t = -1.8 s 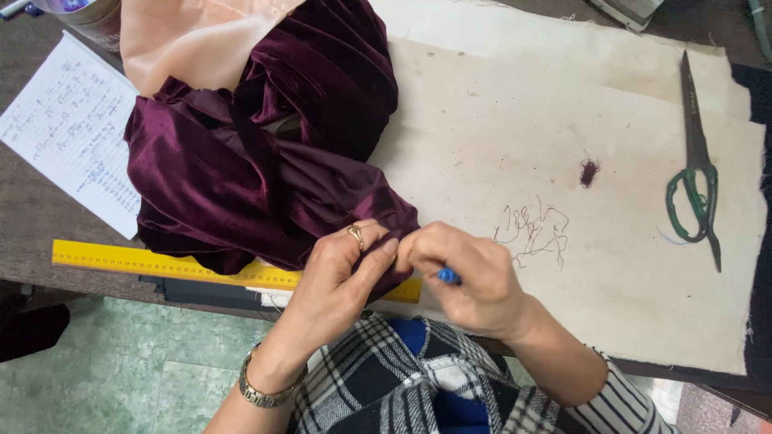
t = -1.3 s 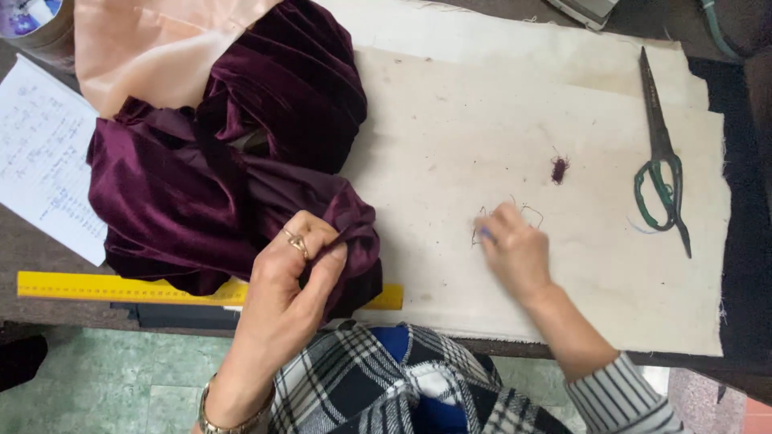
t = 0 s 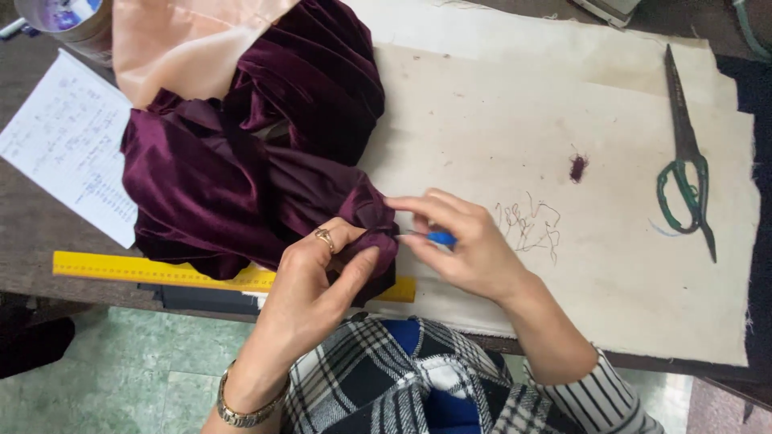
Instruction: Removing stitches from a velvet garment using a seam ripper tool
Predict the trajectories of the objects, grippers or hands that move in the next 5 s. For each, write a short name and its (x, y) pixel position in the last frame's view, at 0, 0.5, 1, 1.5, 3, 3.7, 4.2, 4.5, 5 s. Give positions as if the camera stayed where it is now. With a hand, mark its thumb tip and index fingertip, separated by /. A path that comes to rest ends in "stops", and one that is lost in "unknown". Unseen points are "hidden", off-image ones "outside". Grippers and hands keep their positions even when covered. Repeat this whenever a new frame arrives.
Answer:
burgundy velvet garment: (253, 163) (245, 160) (238, 166) (234, 170) (246, 138) (245, 139) (244, 141) (243, 141) (253, 137)
blue-handled seam ripper: (437, 237) (453, 248) (408, 254) (408, 199) (429, 203) (463, 176) (437, 206) (465, 200) (471, 189)
left hand: (374, 250)/(379, 250) (326, 243)/(331, 262) (342, 250)/(341, 244) (327, 274)/(325, 267) (367, 186)/(363, 177) (377, 199)/(373, 188) (379, 202)/(373, 193) (377, 206)/(371, 192) (307, 203)/(296, 197)
right hand: (403, 237)/(387, 204) (409, 271)/(393, 232) (365, 257)/(365, 257) (376, 197)/(353, 194) (383, 192)/(380, 181) (425, 170)/(427, 180) (386, 207)/(383, 192) (410, 201)/(414, 199) (456, 185)/(451, 183)

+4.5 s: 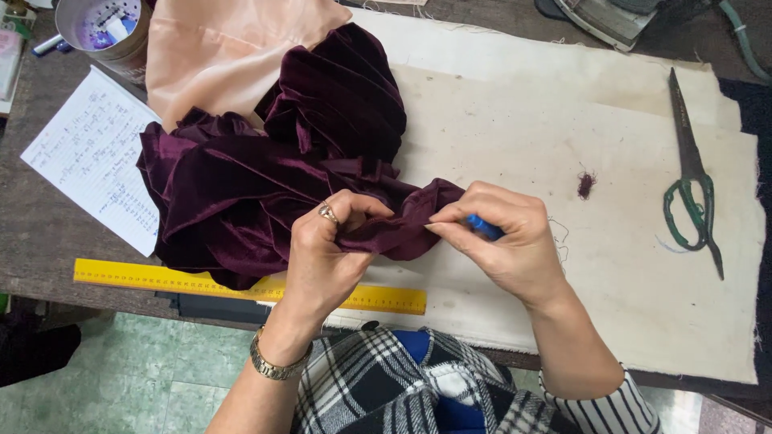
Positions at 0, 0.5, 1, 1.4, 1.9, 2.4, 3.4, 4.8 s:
burgundy velvet garment: (273, 166) (279, 161) (294, 158) (296, 156) (296, 156) (295, 160) (280, 163) (276, 168)
blue-handled seam ripper: (480, 224) (481, 209) (539, 260) (527, 295) (591, 261) (458, 242) (474, 233) (467, 263)
left hand: (395, 228)/(390, 215) (327, 223)/(318, 218) (304, 212)/(323, 185) (328, 222)/(356, 212) (333, 254)/(348, 225) (347, 246)/(346, 252) (396, 260)/(388, 259) (370, 241)/(339, 286)
right hand: (427, 224)/(431, 222) (466, 206)/(462, 203) (522, 251)/(528, 247) (517, 290)/(517, 261) (560, 257)/(566, 258) (423, 244)/(426, 226) (442, 228)/(439, 226) (434, 246)/(418, 225)

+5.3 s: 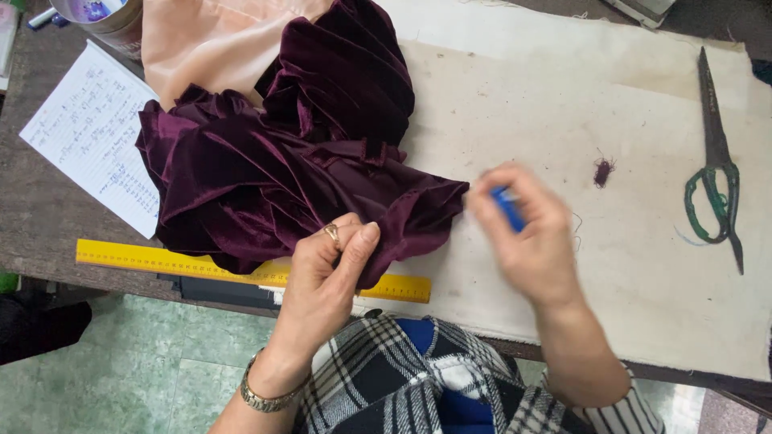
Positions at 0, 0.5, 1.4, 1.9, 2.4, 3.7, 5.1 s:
burgundy velvet garment: (277, 147) (281, 147) (290, 141) (296, 140) (291, 142) (289, 145) (285, 149)
blue-handled seam ripper: (507, 207) (448, 243) (508, 211) (524, 268) (563, 235) (451, 254) (446, 272)
left hand: (374, 227)/(342, 276) (379, 232)/(350, 274) (322, 213)/(327, 242) (372, 232)/(370, 225) (350, 217)/(366, 225) (376, 236)/(382, 269) (364, 253)/(382, 272)
right hand: (471, 196)/(473, 197) (402, 252)/(405, 243) (500, 210)/(496, 203) (524, 267)/(516, 236) (534, 225)/(533, 237) (423, 246)/(400, 226) (417, 265)/(400, 239)

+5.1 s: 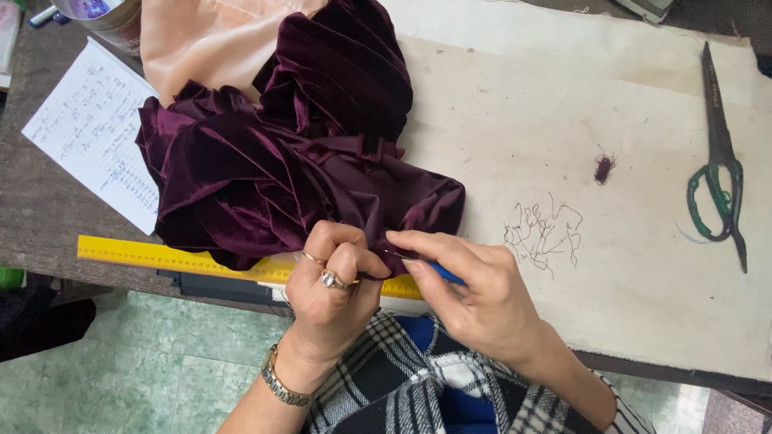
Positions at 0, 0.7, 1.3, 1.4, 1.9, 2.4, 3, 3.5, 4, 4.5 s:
blue-handled seam ripper: (439, 269) (434, 248) (477, 241) (455, 243) (480, 236) (466, 246) (459, 238) (508, 238) (540, 225) (478, 233)
left hand: (358, 250)/(376, 269) (369, 245)/(378, 269) (360, 247)/(367, 266) (363, 245)/(370, 267) (370, 237)/(374, 251) (383, 243)/(382, 252) (368, 232)/(362, 233) (361, 234)/(378, 204) (362, 244)/(387, 198) (404, 249)/(406, 248)
right hand: (409, 262)/(393, 236) (400, 240)/(398, 240) (417, 266)/(430, 226) (409, 255)/(418, 232) (448, 233)/(454, 237) (420, 239)/(415, 235) (451, 230)/(440, 233) (506, 237)/(509, 212) (510, 215)/(530, 235) (438, 241)/(425, 227)

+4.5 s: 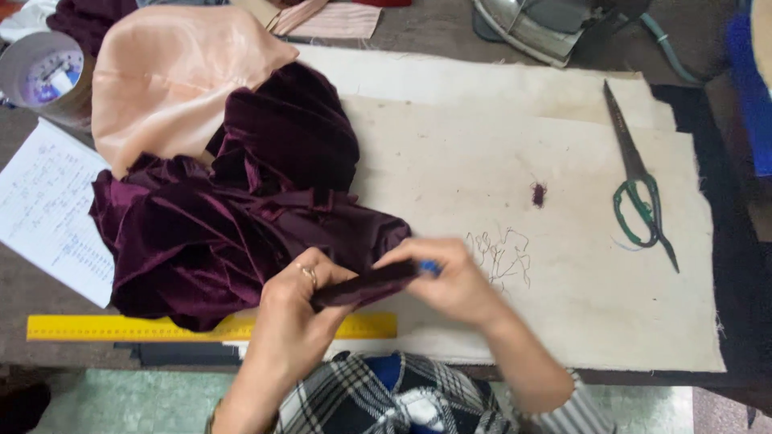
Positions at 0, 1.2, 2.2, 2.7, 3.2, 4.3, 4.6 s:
blue-handled seam ripper: (426, 266) (427, 283) (415, 291) (435, 278) (428, 289) (394, 274) (470, 229)
left hand: (359, 290)/(362, 288) (335, 258)/(337, 308) (335, 258)/(321, 302) (335, 261)/(320, 310) (334, 262)/(320, 317) (337, 266)/(311, 308) (334, 266)/(303, 306)
right hand: (392, 278)/(377, 266) (391, 274)/(378, 251) (376, 286)/(362, 258) (397, 262)/(382, 252) (390, 283)/(374, 259) (365, 278)/(374, 273) (439, 217)/(445, 215)

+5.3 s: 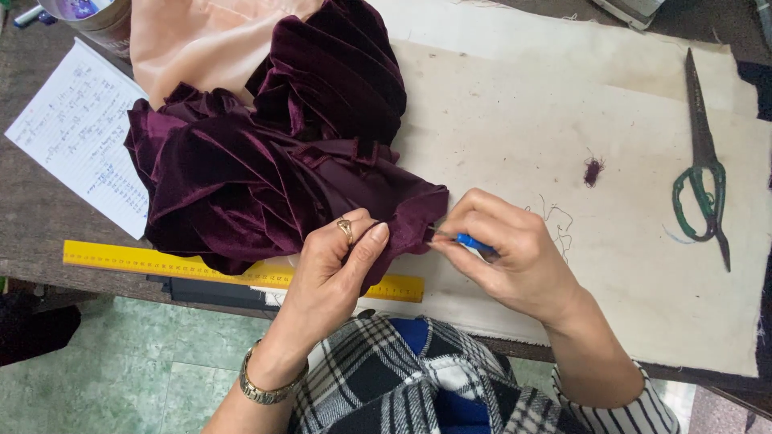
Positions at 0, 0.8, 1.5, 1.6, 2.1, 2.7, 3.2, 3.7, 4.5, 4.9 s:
blue-handled seam ripper: (468, 242) (547, 204) (567, 212) (518, 215) (449, 253) (440, 243) (447, 225) (457, 231) (463, 247) (489, 235)
left hand: (384, 226)/(360, 269) (365, 221)/(361, 248) (367, 226)/(377, 225) (372, 229)/(380, 225) (357, 228)/(367, 248) (397, 241)/(374, 246) (392, 245)/(388, 245) (393, 259)/(379, 254) (426, 252)/(417, 248) (391, 241)/(395, 240)
right hand: (431, 245)/(439, 240) (531, 198)/(540, 202) (533, 200)/(533, 215) (477, 211)/(471, 203) (416, 272)/(420, 262) (395, 253)/(390, 251) (407, 234)/(411, 243) (418, 232)/(421, 241) (438, 245)/(426, 228) (464, 233)/(456, 219)

